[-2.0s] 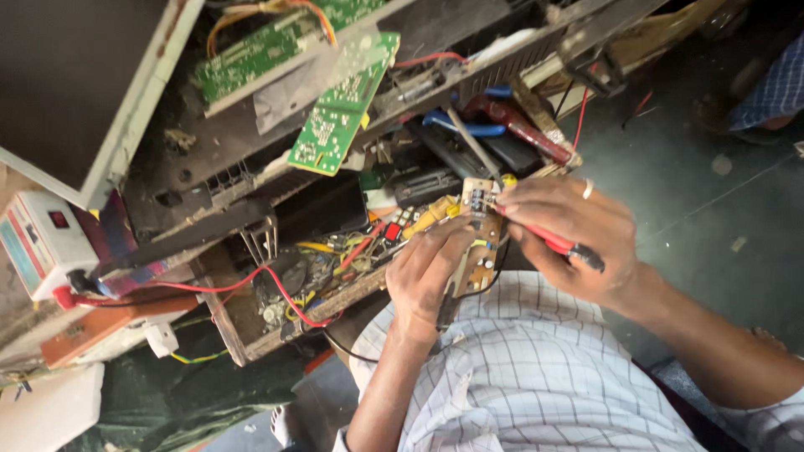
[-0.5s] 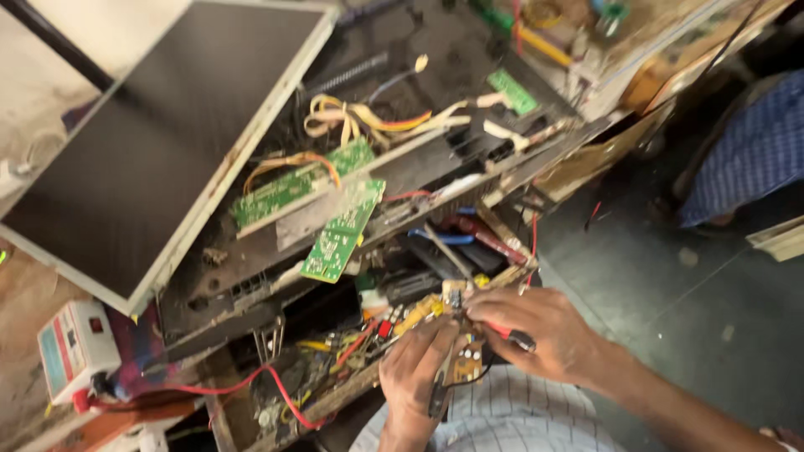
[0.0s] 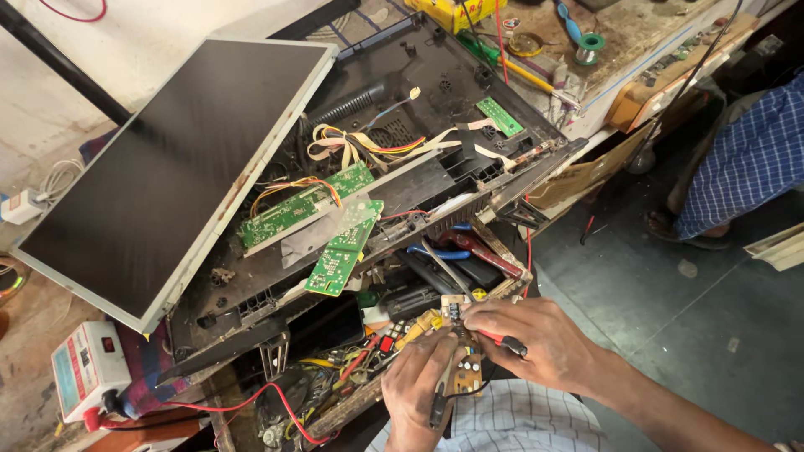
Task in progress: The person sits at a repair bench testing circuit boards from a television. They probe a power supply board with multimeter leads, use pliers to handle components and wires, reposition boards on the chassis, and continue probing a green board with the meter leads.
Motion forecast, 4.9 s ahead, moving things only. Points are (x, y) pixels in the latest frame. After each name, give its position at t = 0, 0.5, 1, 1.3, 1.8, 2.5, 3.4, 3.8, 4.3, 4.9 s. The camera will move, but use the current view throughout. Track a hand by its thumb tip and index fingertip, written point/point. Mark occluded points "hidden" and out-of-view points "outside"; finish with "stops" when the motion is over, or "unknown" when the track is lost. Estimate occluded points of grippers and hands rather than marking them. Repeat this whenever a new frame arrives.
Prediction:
small brown power supply board: (462, 345) (463, 345) (461, 345) (462, 346) (460, 341) (463, 336) (475, 384) (411, 356) (407, 331) (407, 332)
red test probe: (500, 339) (503, 331) (496, 337) (503, 334) (510, 332) (543, 364) (508, 355) stops
black test probe: (441, 397) (440, 396) (441, 395) (433, 394) (428, 391) (437, 389) (460, 370) (470, 362) hidden hidden
blue-handled needle-nose pliers: (437, 249) (437, 249) (437, 249) (437, 249) (437, 249) (437, 249) (437, 249) (437, 249) (435, 245) (532, 308)
left hand: (460, 358)/(452, 337) (462, 352)/(453, 335) (460, 354)/(452, 336) (457, 350)/(449, 335) (455, 348)/(444, 336) (463, 351)/(451, 328) (440, 395)/(436, 343) (389, 346)/(431, 331) (380, 295)/(432, 303) (381, 295)/(432, 298)
right hand: (485, 349)/(470, 323) (485, 343)/(471, 318) (483, 344)/(467, 319) (484, 341)/(471, 319) (487, 335)/(476, 319) (536, 376)/(520, 354) (528, 406)/(508, 402) (479, 292)/(469, 267) (465, 265)/(452, 246) (566, 314)/(550, 327)

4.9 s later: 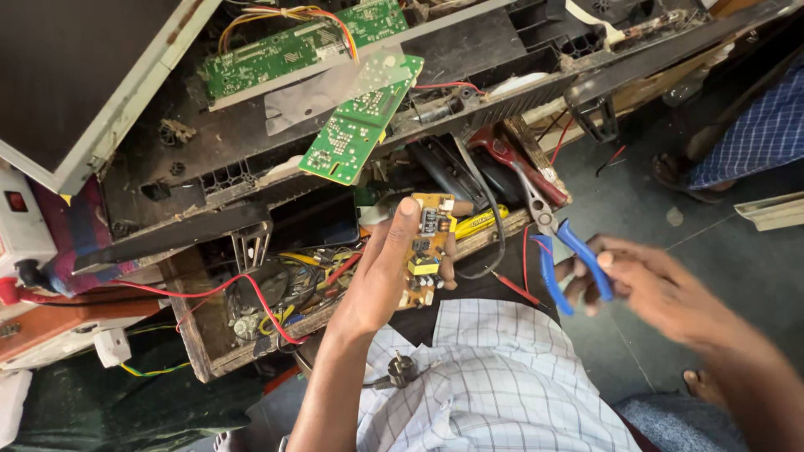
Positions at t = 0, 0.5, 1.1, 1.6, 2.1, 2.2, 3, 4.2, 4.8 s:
small brown power supply board: (427, 249) (433, 250) (458, 261) (466, 270) (480, 275) (489, 282) (499, 317) (537, 286) (529, 295)
blue-handled needle-nose pliers: (554, 239) (552, 263) (533, 270) (530, 276) (543, 281) (558, 285) (608, 286) (579, 275) (559, 287)
left hand: (404, 199)/(460, 212) (415, 203)/(454, 210) (452, 284)/(446, 240) (459, 306)/(453, 254) (474, 306)/(469, 260) (483, 306)/(482, 267) (491, 266)/(522, 285) (510, 278)/(529, 268) (517, 281)/(529, 272)
right hand: (599, 252)/(573, 262) (546, 287)/(534, 283) (541, 299)/(560, 284) (532, 300)/(548, 282) (546, 299)/(565, 287) (562, 296)/(584, 286) (634, 299)/(638, 289) (558, 316)/(563, 304) (541, 331)/(547, 324)

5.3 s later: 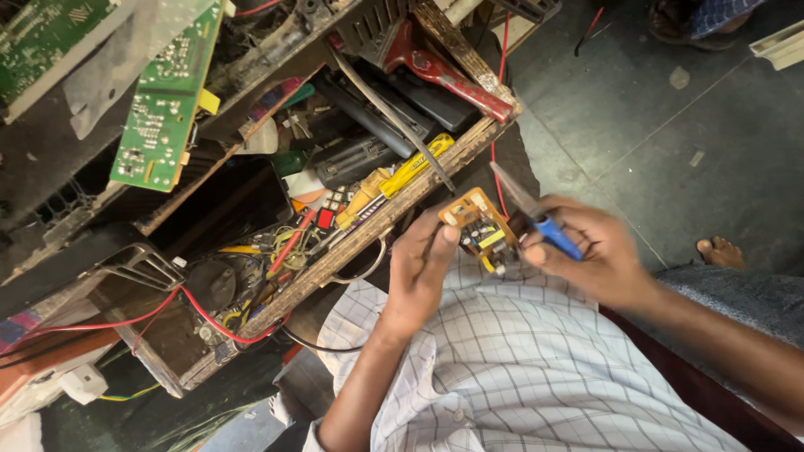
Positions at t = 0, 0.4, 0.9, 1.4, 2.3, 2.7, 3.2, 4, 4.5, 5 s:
small brown power supply board: (481, 231) (443, 258) (449, 244) (460, 236) (463, 240) (462, 239) (460, 238) stops
blue-handled needle-nose pliers: (538, 217) (548, 269) (520, 267) (522, 256) (521, 253) (522, 251) (523, 245) (524, 236) (521, 233) (523, 230)
left hand: (453, 228)/(468, 202) (425, 271)/(423, 237) (427, 263)/(424, 240) (445, 257)/(438, 244) (449, 236)/(462, 227) (448, 236)/(458, 223) (446, 236)/(455, 222) (442, 233)/(452, 218) (437, 237)/(452, 216) (444, 236)/(461, 213)
right hand: (528, 259)/(530, 247) (553, 301)/(535, 286) (544, 285)/(530, 299) (538, 264)/(519, 282) (540, 256)/(528, 282) (544, 253)/(530, 277) (542, 252)/(535, 274) (540, 249)/(536, 262) (532, 240)/(538, 257) (530, 234)/(550, 259)

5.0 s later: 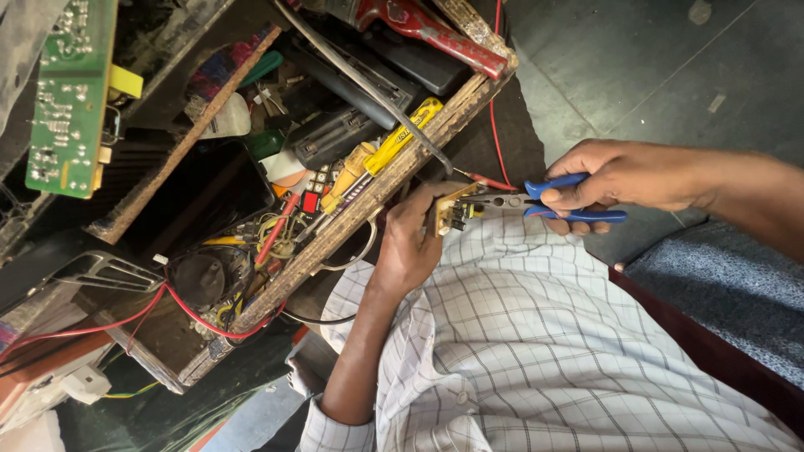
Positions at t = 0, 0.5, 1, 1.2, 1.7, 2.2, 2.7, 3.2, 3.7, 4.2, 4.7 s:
small brown power supply board: (457, 208) (461, 209) (472, 216) (472, 216) (465, 198) (453, 196) (452, 200) (485, 237) (491, 234) (486, 221) (485, 207)
blue-handled needle-nose pliers: (528, 201) (534, 207) (541, 208) (538, 209) (539, 200) (529, 205) (526, 210) (581, 179) (515, 190) outside hidden
left hand: (442, 213)/(458, 187) (446, 205)/(468, 191) (461, 198)/(475, 198) (456, 198)/(470, 202) (452, 168)/(478, 173) (450, 176)/(462, 179) (440, 170)/(457, 189) (480, 200)/(488, 213) (484, 193)/(508, 197) (460, 168)/(506, 205) (453, 170)/(501, 198)
right hand: (535, 205)/(558, 230) (544, 220)/(563, 238) (561, 223)/(587, 237) (558, 221)/(586, 237) (549, 214)/(568, 232) (533, 223)/(552, 232) (534, 235)/(561, 247) (557, 215)/(574, 201) (527, 204)/(529, 194) outside unknown

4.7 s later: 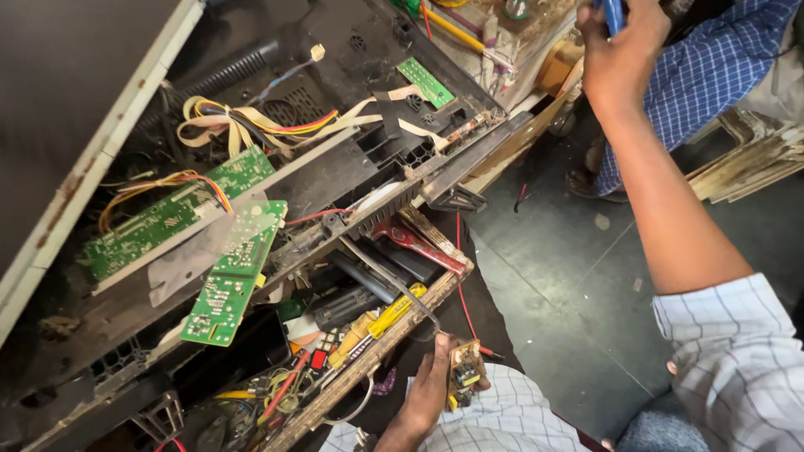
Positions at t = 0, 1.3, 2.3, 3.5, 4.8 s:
small brown power supply board: (465, 370) (480, 374) (571, 314) (518, 311) (471, 342)
blue-handled needle-nose pliers: hidden (536, 318) (602, 224) (595, 246) (526, 332)
translucent plastic insulating sheet: hidden (461, 347) (552, 379) (478, 355) (454, 368)
left hand: (437, 337)/(477, 362) (447, 337)/(460, 354) (541, 402)/(530, 333) (488, 356)/(499, 346) (460, 366)/(459, 367)

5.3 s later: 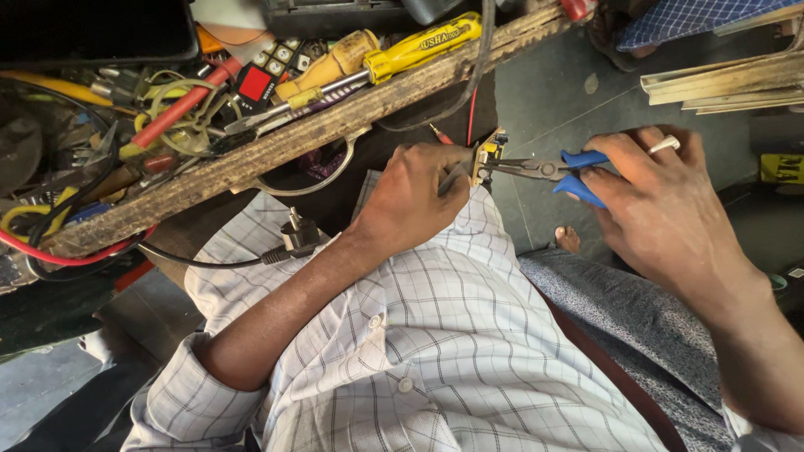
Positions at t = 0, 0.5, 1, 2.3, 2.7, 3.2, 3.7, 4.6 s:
small brown power supply board: (489, 157) (489, 159) (486, 166) (482, 169) (481, 171) (478, 173) (482, 170) (487, 205)
blue-handled needle-nose pliers: (559, 171) (552, 178) (548, 189) (543, 182) (539, 182) (543, 166) (542, 183) (521, 165)
translucent plastic insulating sheet: (454, 180) (456, 179) (456, 180) (452, 184) (453, 185) (432, 198) (431, 208) (445, 225)
left hand: (462, 180)/(470, 166) (463, 183)/(463, 179) (465, 186)/(464, 189) (459, 191)/(464, 188) (462, 194)/(461, 185) (445, 163)/(463, 181) (459, 192)/(468, 174) (460, 207)/(470, 181)
right hand: (599, 208)/(589, 181) (588, 220)/(589, 192) (586, 232)/(593, 207) (591, 208)/(593, 182) (591, 198)/(593, 180) (593, 183)/(596, 167) (597, 204)/(575, 184) (494, 196)/(493, 182)

